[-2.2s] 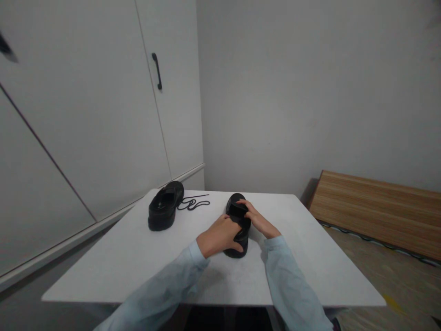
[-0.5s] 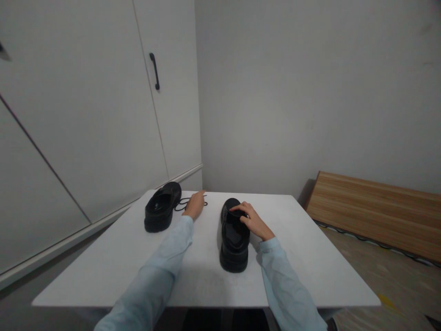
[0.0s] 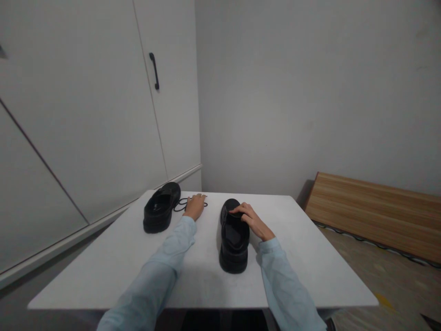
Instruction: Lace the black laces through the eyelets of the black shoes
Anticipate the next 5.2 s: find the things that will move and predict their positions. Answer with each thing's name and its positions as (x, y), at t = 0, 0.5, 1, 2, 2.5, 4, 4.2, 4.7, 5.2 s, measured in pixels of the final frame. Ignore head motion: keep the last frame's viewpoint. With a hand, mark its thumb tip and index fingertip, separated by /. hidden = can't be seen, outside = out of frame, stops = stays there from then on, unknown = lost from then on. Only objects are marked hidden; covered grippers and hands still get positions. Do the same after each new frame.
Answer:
black shoelace: (186, 203) (188, 203) (187, 206) (191, 213) stops
left hand: (201, 202)/(205, 198) (205, 201)/(206, 203) (208, 203)/(209, 204) (221, 209)/(223, 210) (223, 210)/(225, 210) (226, 206)/(230, 205) (229, 207)/(233, 207) (230, 207)/(233, 207) (232, 209)/(234, 210)
right hand: (242, 217)/(230, 214) (238, 215)/(230, 217) (233, 215)/(227, 203) (235, 216)/(228, 210) (235, 215)/(231, 203) (234, 210)/(232, 211) (234, 209)/(232, 210) (239, 205)/(236, 207) (244, 209)/(240, 206)

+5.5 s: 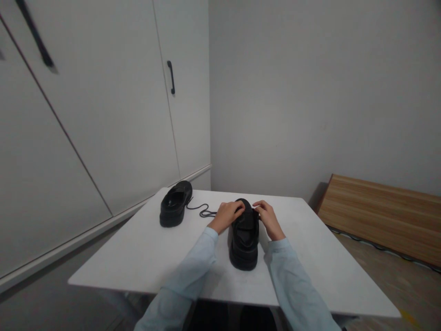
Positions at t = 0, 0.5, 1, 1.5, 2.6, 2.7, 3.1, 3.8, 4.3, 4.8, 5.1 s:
black shoelace: (206, 211) (206, 212) (207, 211) (207, 212) (211, 215) (225, 218) (226, 215) (227, 215) (228, 218) stops
left hand: (244, 210)/(245, 210) (250, 211)/(250, 211) (251, 211)/(250, 211) (251, 211)/(250, 211) (232, 200)/(235, 201) (227, 202)/(229, 201) (218, 208)/(217, 204) (211, 209)/(215, 205) (223, 213)/(224, 207) (216, 207)/(216, 206) (215, 207)/(216, 207)
right hand: (257, 209)/(253, 206) (259, 209)/(257, 207) (256, 208)/(255, 207) (252, 207)/(257, 215) (268, 200)/(268, 207) (271, 198)/(270, 204) (275, 196)/(272, 201) (278, 195)/(276, 202) (270, 196)/(269, 203) (267, 197)/(266, 204) (264, 198)/(263, 205)

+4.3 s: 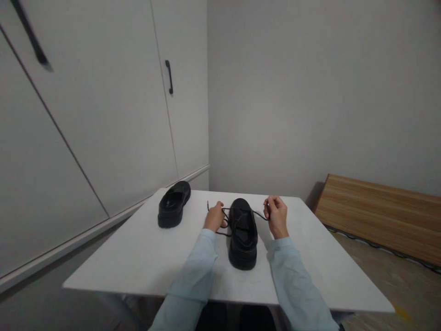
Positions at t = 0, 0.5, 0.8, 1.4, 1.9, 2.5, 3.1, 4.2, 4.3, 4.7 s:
black shoelace: (227, 218) (227, 219) (226, 219) (232, 220) (237, 217) (237, 219) (239, 214) (240, 190) (239, 188) (248, 181)
left hand: (221, 213)/(223, 207) (215, 207)/(215, 206) (213, 207)/(215, 207) (242, 204)/(243, 203) (249, 211)/(247, 205) (251, 213)/(246, 205) (248, 208)/(248, 206) (249, 169)/(250, 169) (251, 166)/(252, 166) (255, 151)/(256, 150)
right hand: (269, 196)/(268, 203) (266, 196)/(264, 204) (263, 197)/(262, 205) (254, 202)/(253, 206) (251, 203)/(250, 207) (249, 204)/(248, 208) (248, 223)/(245, 203) stops

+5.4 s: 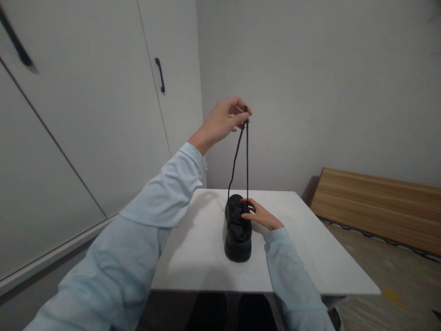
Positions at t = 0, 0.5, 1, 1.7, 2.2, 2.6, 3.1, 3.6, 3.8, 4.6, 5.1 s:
black shoelace: (240, 163) (249, 156) (237, 160) (219, 198) (219, 210) (217, 211) (217, 210) (199, 209) stops
left hand: (249, 117)/(249, 115) (258, 101)/(258, 100) (242, 113)/(240, 111) (226, 167)/(224, 168) (226, 196)/(227, 195) (226, 204)/(229, 203) (226, 207)/(228, 206) (227, 207)/(229, 205) (228, 207)/(230, 205) (227, 210)/(231, 206) (227, 209)/(234, 200)
right hand: (242, 216)/(240, 202) (242, 216)/(241, 202) (242, 217)/(241, 202) (242, 217)/(240, 200) (242, 216)/(239, 196) (239, 212)/(235, 204) (238, 210)/(233, 207) stops

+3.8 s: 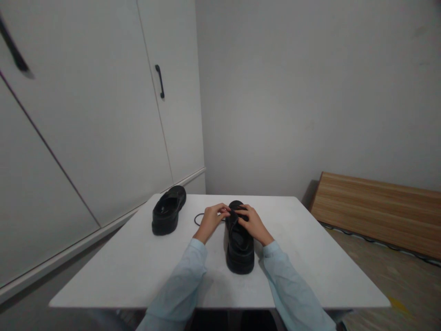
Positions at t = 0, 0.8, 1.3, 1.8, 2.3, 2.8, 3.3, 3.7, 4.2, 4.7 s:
black shoelace: (199, 217) (200, 217) (200, 217) (222, 216) (222, 217) (221, 213) (225, 211) (225, 211) (246, 209) (247, 210)
left hand: (229, 214)/(231, 212) (228, 218)/(232, 213) (228, 216)/(235, 207) (230, 218)/(235, 214) (222, 215)/(229, 210) (217, 205)/(216, 206) (224, 206)/(221, 200) (227, 208)/(224, 202) (233, 216)/(231, 206) (235, 220)/(235, 208)
right hand: (236, 218)/(233, 212) (236, 217)/(234, 213) (236, 217)/(233, 211) (238, 219)/(236, 216) (240, 216)/(237, 217) (245, 211)/(244, 213) (260, 198)/(259, 201) (267, 196)/(265, 198) (280, 195)/(279, 198) (294, 194)/(293, 200)

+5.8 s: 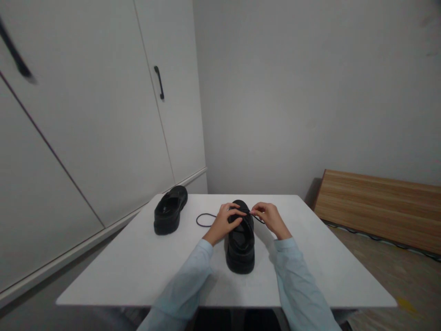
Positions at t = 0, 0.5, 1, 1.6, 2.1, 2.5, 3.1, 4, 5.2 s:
black shoelace: (209, 218) (210, 218) (210, 218) (210, 217) (210, 218) (210, 217) (210, 217) (224, 214) (224, 214)
left hand: (241, 219)/(245, 215) (242, 219)/(246, 214) (243, 221)/(244, 214) (243, 221)/(245, 215) (245, 221)/(246, 217) (245, 220)/(246, 217) (242, 216)/(243, 215) (216, 194)/(216, 198) (234, 212)/(234, 214)
right hand: (249, 211)/(251, 214) (248, 214)/(249, 217) (247, 212)/(247, 214) (246, 211)/(244, 214) (251, 208)/(246, 212) (249, 211)/(245, 211) (241, 226)/(243, 207) (246, 223)/(244, 205) (245, 221)/(246, 211)

